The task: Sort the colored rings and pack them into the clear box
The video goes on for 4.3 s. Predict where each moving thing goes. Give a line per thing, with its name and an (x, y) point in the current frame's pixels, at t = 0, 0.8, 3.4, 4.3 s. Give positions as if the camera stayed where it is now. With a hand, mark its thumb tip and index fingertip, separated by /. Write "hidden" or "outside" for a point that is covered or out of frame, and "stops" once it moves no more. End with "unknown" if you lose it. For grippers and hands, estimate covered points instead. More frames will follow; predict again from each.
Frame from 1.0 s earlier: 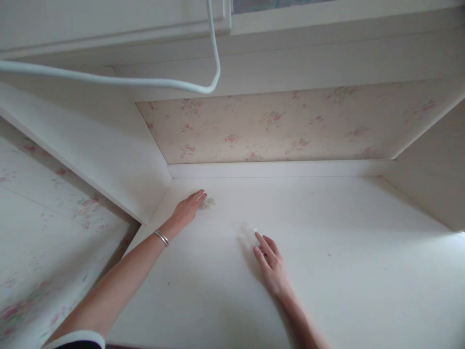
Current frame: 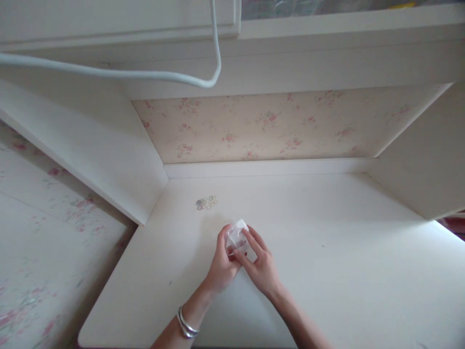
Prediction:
clear plastic box: (235, 241) (241, 251) (329, 220) (329, 220)
clear plastic lid: (242, 238) (245, 245) (329, 218) (329, 218)
left hand: (245, 257)/(232, 227) (237, 242)/(235, 231) (237, 244)/(239, 240) (230, 216)/(235, 213)
right hand: (239, 252)/(243, 229) (253, 254)/(250, 239) (345, 218)/(350, 211) (273, 256)/(264, 253)

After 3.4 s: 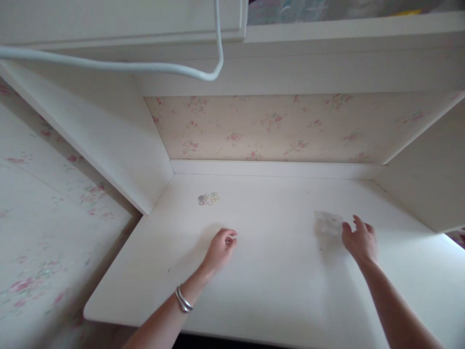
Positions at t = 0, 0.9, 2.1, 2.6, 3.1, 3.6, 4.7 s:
left hand: (235, 239)/(237, 235) (230, 213)/(235, 210) (236, 223)/(242, 216) (230, 222)/(234, 219) (227, 220)/(233, 217) (234, 241)/(239, 236) (230, 232)/(235, 227)
right hand: (346, 223)/(352, 217) (269, 254)/(261, 250) (269, 254)/(261, 250) (258, 243)/(259, 233) (251, 234)/(245, 233) (273, 233)/(268, 229) (261, 242)/(257, 235)

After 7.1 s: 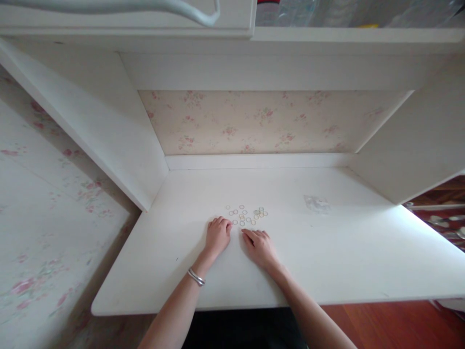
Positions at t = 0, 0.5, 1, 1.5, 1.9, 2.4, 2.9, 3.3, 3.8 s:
pink ring: (231, 212) (231, 212) (231, 212) (231, 212) (231, 212) (231, 212) (232, 212) (231, 225) (234, 238)
left hand: (229, 225)/(231, 227) (233, 240)/(235, 243) (227, 229)/(229, 232) (227, 228)/(228, 231) (226, 228)/(228, 230) (225, 225)/(227, 226) (232, 216)/(233, 216) (231, 224)/(232, 227) (233, 239)/(237, 241)
right hand: (245, 235)/(242, 233) (242, 231)/(237, 221) (240, 229)/(238, 232) (235, 239)/(231, 241) (236, 239)/(232, 242) (243, 233)/(239, 235) (254, 227)/(250, 229) stops

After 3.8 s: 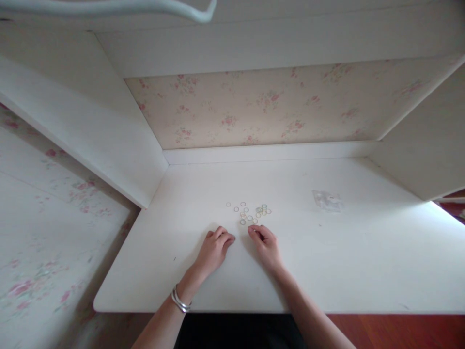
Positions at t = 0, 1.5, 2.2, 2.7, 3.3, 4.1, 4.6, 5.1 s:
pale pink ring: (228, 205) (228, 205) (228, 205) (228, 205) (227, 206) (226, 208) (229, 230) (231, 236)
left hand: (232, 240)/(236, 242) (221, 231)/(225, 232) (220, 230)/(224, 232) (223, 224)/(225, 225) (226, 210)/(227, 211) (225, 214)/(227, 214) (227, 233)/(229, 236) (229, 240)/(232, 240)
right hand: (251, 229)/(247, 232) (247, 221)/(245, 224) (234, 243)/(228, 242) (244, 248)/(240, 248) stops

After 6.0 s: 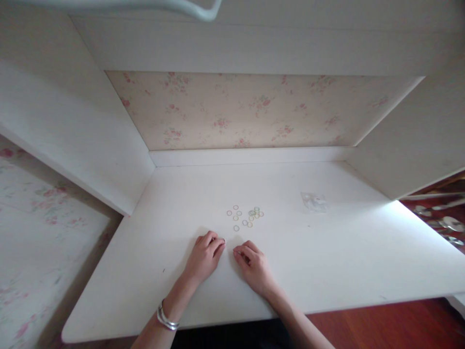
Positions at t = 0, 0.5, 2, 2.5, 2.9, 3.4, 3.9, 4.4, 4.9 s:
green ring: (236, 228) (236, 228) (236, 228) (236, 228) (234, 237) (231, 240) stops
green ring: (245, 222) (245, 222) (245, 222) (245, 222) (245, 222) (245, 222) (243, 226) (231, 240) (231, 240)
left hand: (224, 245)/(227, 243) (223, 246)/(226, 244) (210, 246)/(217, 231) (211, 245)/(217, 232) (210, 246)/(218, 233) (211, 246)/(219, 234) stops
right hand: (238, 253)/(233, 254) (265, 220)/(260, 215) (230, 244)/(225, 244) (239, 235)/(235, 232) (236, 238)/(234, 240) (235, 242)/(232, 243) (245, 229)/(243, 231) (235, 242)/(232, 243) (238, 240)/(234, 240)

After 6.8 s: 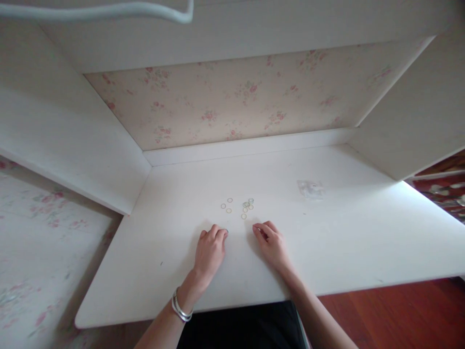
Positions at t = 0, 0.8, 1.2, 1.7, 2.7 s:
left hand: (223, 235)/(228, 236) (202, 236)/(205, 234) (202, 237)/(205, 235) stops
right hand: (257, 229)/(252, 230) (250, 220)/(247, 215) (251, 212)/(249, 210) (247, 207)/(246, 208) (228, 237)/(222, 236)

